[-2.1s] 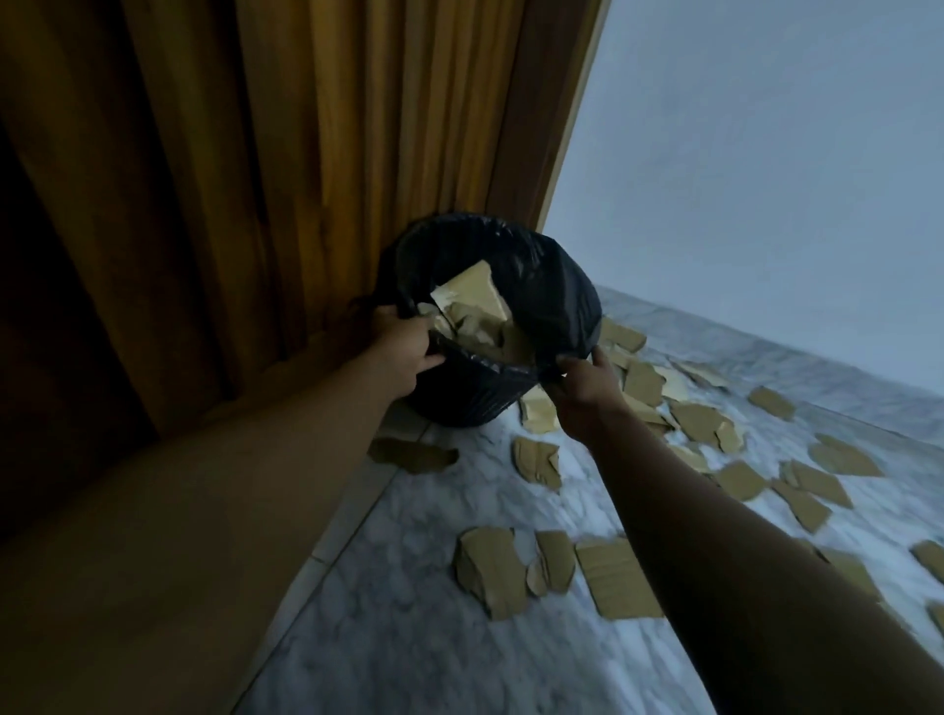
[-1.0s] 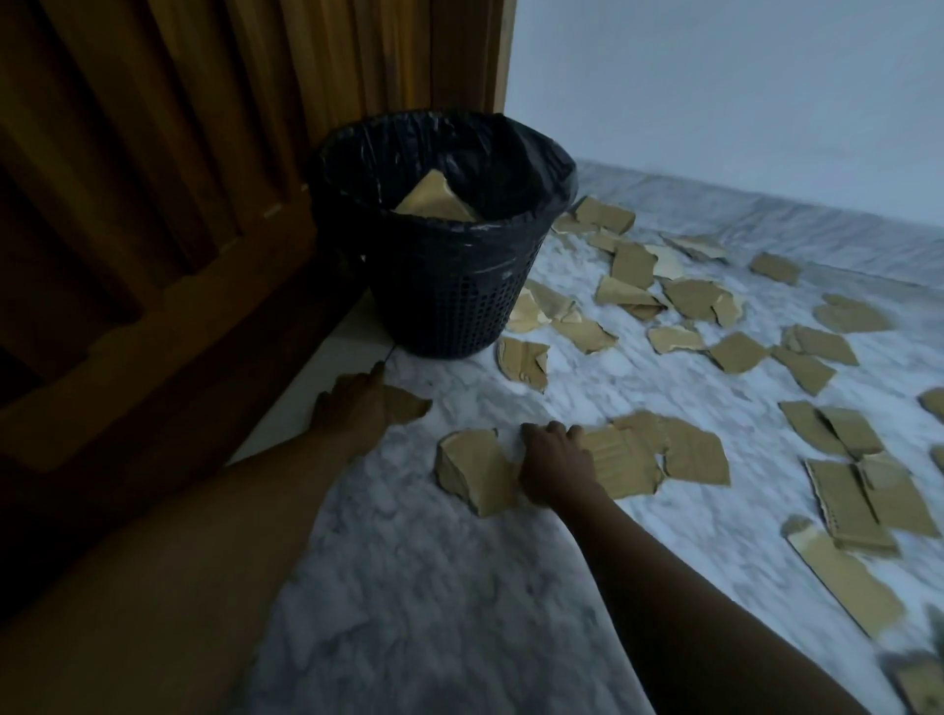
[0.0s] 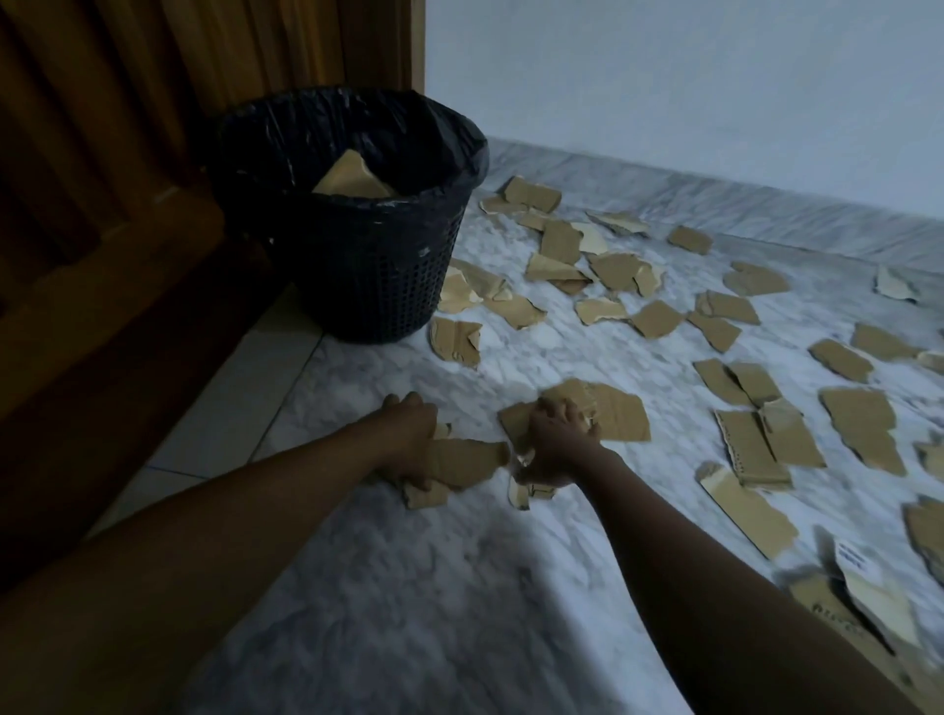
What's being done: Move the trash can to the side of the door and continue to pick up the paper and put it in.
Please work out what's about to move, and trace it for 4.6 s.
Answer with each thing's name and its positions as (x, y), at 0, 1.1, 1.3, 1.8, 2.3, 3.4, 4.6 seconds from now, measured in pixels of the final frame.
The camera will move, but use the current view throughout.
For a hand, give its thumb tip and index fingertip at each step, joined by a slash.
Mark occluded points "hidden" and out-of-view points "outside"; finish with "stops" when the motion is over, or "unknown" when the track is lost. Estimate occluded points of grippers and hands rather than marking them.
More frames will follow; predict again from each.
bunch of torn cardboard pieces: (450, 464) (538, 422) (563, 430) (549, 450) (734, 570) (705, 557) (696, 553)
bunch of torn cardboard pieces: (543, 450) (649, 454) (642, 450) (635, 445) (914, 586) outside outside
left hand: (436, 484)/(425, 424) (556, 405)/(547, 394) (588, 408)/(572, 382) (583, 423)/(566, 421) (805, 598)/(770, 563) (792, 588)/(744, 542) (771, 570)/(723, 533)
right hand: (513, 474)/(525, 427) (627, 459)/(647, 433) (613, 463)/(607, 445) (617, 451)/(616, 415) (903, 563)/(917, 580) outside/(926, 693) outside

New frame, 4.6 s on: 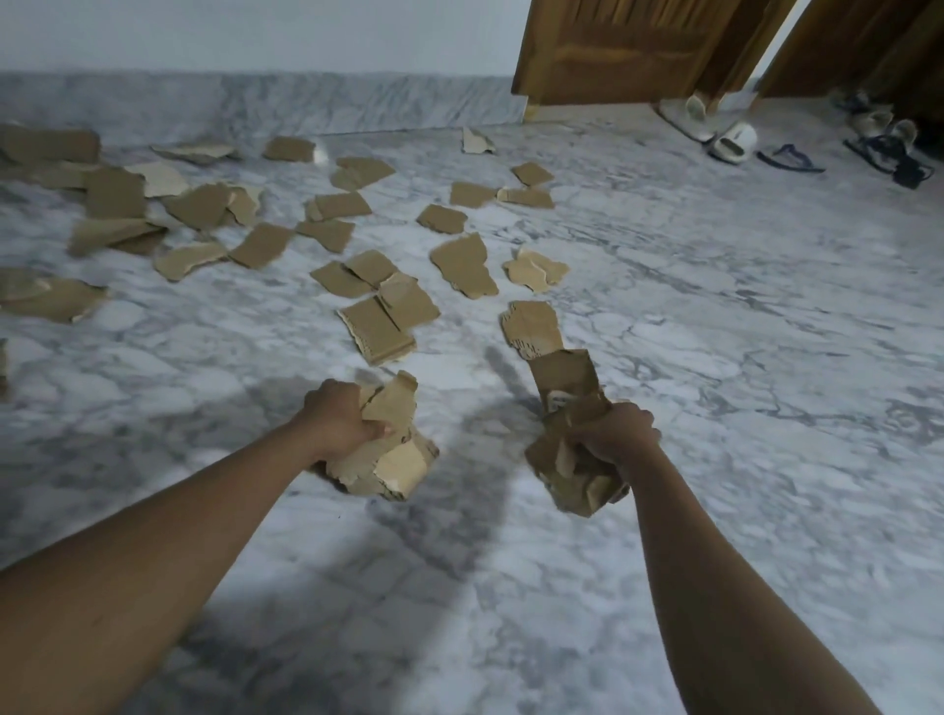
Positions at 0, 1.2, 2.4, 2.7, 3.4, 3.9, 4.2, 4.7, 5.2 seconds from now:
bunch of torn cardboard pieces: (376, 442) (384, 400) (351, 404) (288, 408) (68, 399) (100, 409) (120, 432) outside outside
bunch of torn cardboard pieces: (572, 439) (573, 444) (509, 333) (434, 333) (438, 353) (412, 352) (401, 381) (130, 281) outside
left hand: (396, 427)/(360, 418) (403, 377)/(375, 350) (363, 391)/(332, 367) (293, 397)/(264, 374) (83, 368)/outside (117, 395)/(58, 389) (126, 413)/(60, 409) outside outside
right hand: (556, 426)/(593, 431) (542, 443)/(560, 415) (496, 332)/(518, 301) (414, 345)/(434, 302) (382, 357)/(434, 327) (379, 359)/(400, 319) (381, 387)/(384, 338) (84, 236)/(120, 257) outside

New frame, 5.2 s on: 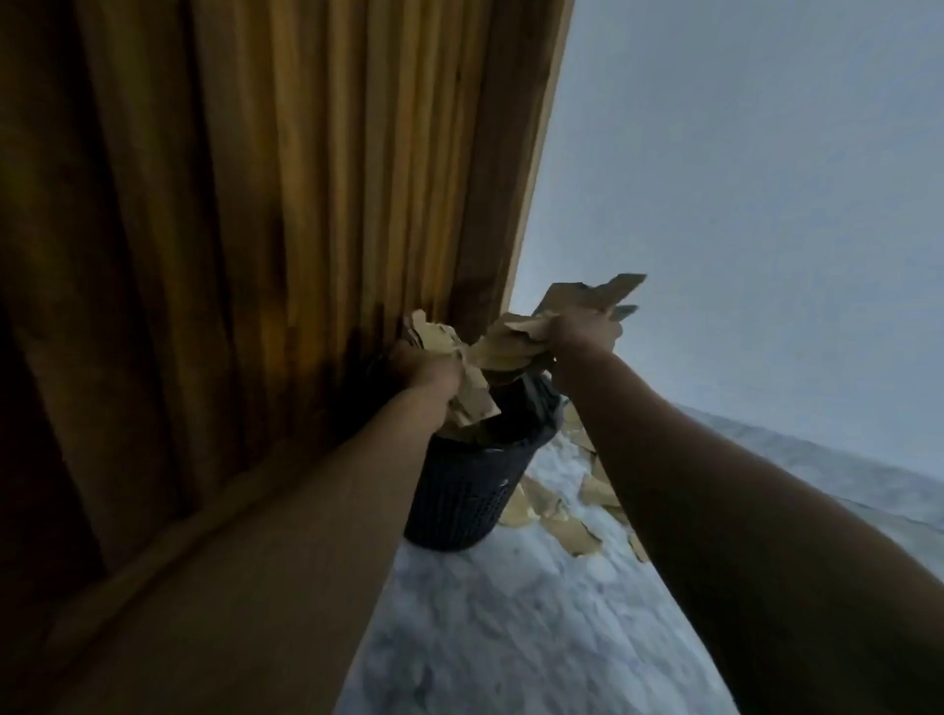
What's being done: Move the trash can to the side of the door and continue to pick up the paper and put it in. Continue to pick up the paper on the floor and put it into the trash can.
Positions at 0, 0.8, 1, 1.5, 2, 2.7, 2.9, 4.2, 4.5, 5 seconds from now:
black trash can with bag liner: (465, 450) (465, 450) (453, 443) (526, 374) (649, 319) outside outside outside stops
bunch of torn cardboard pieces: (450, 372) (417, 418) (417, 418) hidden hidden hidden hidden hidden hidden hidden
bunch of torn cardboard pieces: (549, 324) (463, 430) (463, 430) hidden hidden hidden hidden hidden hidden hidden
stack of brown cardboard scraps: hidden hidden hidden hidden hidden hidden hidden (936, 643) (936, 643) (940, 673)
left hand: (450, 347)/(419, 338) (400, 418)/(350, 403) (401, 448)/(407, 446) (522, 376)/(511, 361) (614, 350)/(596, 331) (914, 435)/(923, 428) outside (903, 422)/(886, 452) (878, 455)/(848, 467) outside
right hand: (553, 305)/(578, 311) (511, 428)/(555, 392) (521, 445)/(577, 415) (615, 377)/(610, 383) (705, 395)/(745, 372) outside outside outside outside outside

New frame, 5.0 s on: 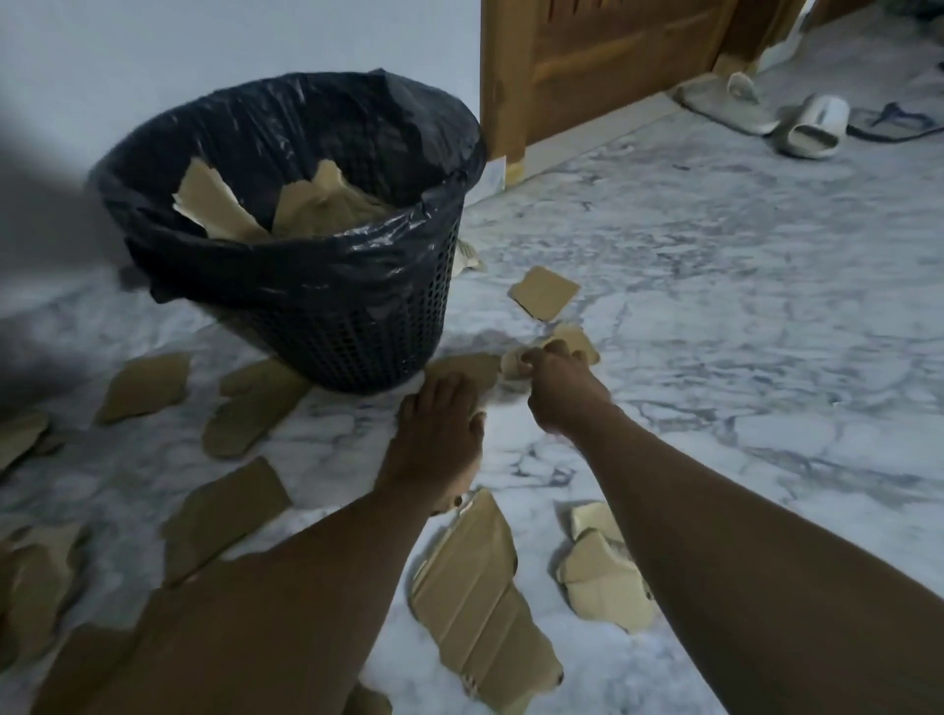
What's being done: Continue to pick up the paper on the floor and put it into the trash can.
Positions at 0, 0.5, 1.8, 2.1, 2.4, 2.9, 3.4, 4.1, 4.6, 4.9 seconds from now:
stack of brown cardboard scraps: (447, 475) (432, 444) (445, 429) (444, 428) (449, 430) (354, 470) (399, 480) (475, 580) (493, 600) (468, 589)
bundle of brown cardboard scraps: (553, 354) (546, 392) hidden (535, 318) (575, 407) (501, 484) (533, 421) (626, 480) (597, 523) (597, 519)
left hand: (476, 417)/(467, 391) (480, 430)/(463, 396) (489, 392)/(477, 392) (481, 394)/(470, 402) (490, 387)/(462, 417) (269, 395)/(334, 444) (456, 475)/(457, 485) (474, 554)/(449, 550) (500, 579)/(470, 555) (456, 569)/(451, 538)
right hand: (545, 386)/(527, 358) (541, 374)/(546, 358) unknown

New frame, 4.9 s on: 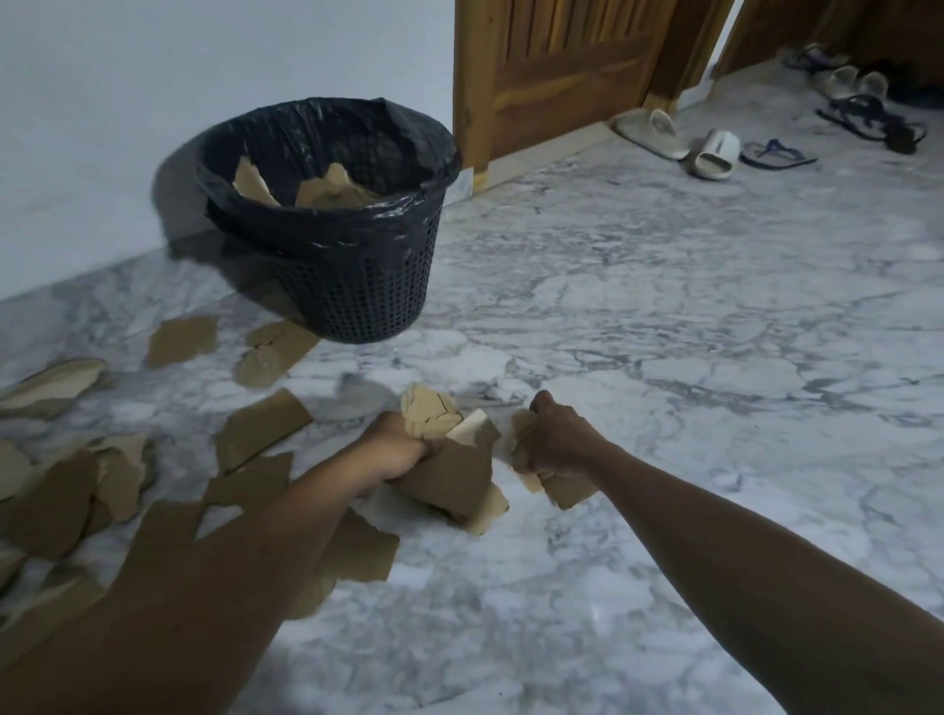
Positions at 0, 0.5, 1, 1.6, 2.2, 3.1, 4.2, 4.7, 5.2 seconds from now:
stack of brown cardboard scraps: (450, 461) (316, 545) (315, 600) (273, 640) (180, 582) (205, 576) (216, 535) (224, 532) (206, 523)
bundle of brown cardboard scraps: (549, 460) (563, 465) (542, 478) (376, 542) (272, 485) (264, 439) (284, 433) (290, 436) (278, 412)
left hand: (442, 442)/(438, 429) (315, 520)/(300, 503) (303, 569)/(284, 508) (264, 606)/(219, 566) (143, 557)/(137, 545) (184, 552)/(171, 537) (208, 517)/(196, 495) (220, 514)/(207, 499) (207, 495)/(198, 483)
right hand: (528, 466)/(537, 421) (523, 489)/(545, 423) (513, 497)/(521, 448) (343, 562)/(358, 509) (223, 502)/(258, 461) (245, 459)/(236, 434) (261, 436)/(262, 409) (264, 447)/(281, 414) (243, 417)/(264, 408)

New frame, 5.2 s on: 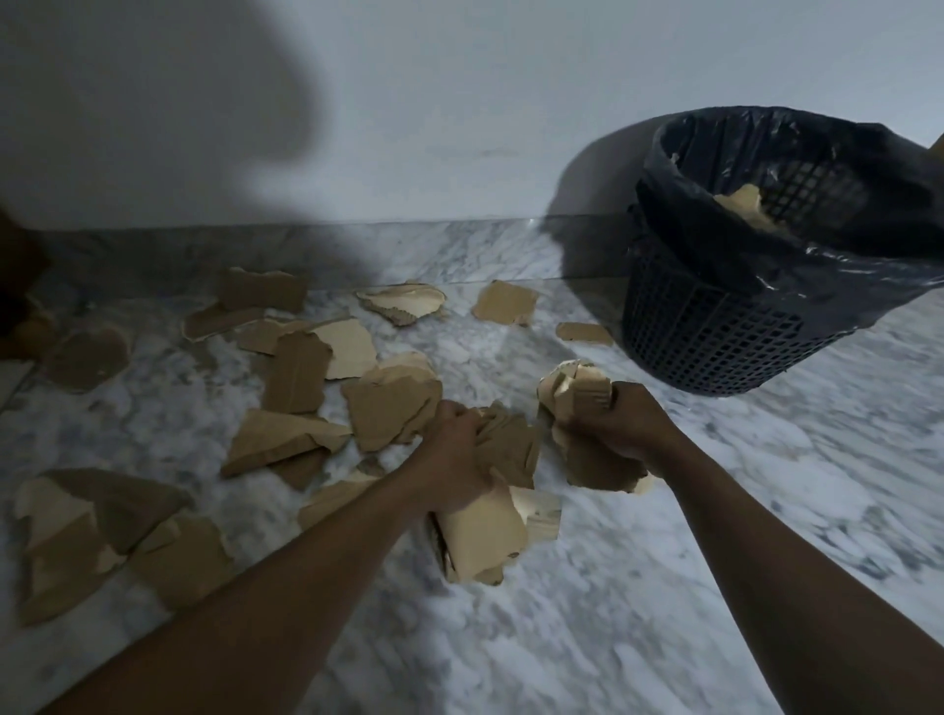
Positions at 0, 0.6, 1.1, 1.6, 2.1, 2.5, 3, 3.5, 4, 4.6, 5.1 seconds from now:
stack of brown cardboard scraps: (490, 498) (500, 481) (414, 447) (420, 440) (411, 422) (365, 516) (404, 585) (409, 589) (263, 624) (189, 699) (172, 650)
bundle of brown cardboard scraps: (590, 427) (571, 356) (575, 360) (511, 318) (515, 322) (457, 363) (428, 402) (427, 423) (426, 430) (358, 465) (278, 467)
left hand: (500, 473)/(498, 456) (511, 471)/(487, 414) (422, 427)/(379, 375) (433, 425)/(395, 379) (424, 399)/(389, 381) (370, 494)/(375, 457) (403, 541)/(379, 511) (410, 557)/(366, 505) (278, 589)/(245, 517) (215, 655)/(188, 653) (176, 643)/(204, 541)
right hand: (560, 416)/(572, 413) (554, 365)/(571, 333) (551, 365)/(561, 350) (477, 322)/(514, 294) (483, 316)/(506, 309) (432, 354)/(444, 350) (403, 384)/(446, 368) (399, 415)/(458, 391) (394, 425)/(423, 403) (323, 462)/(345, 440) (246, 470)/(256, 446)

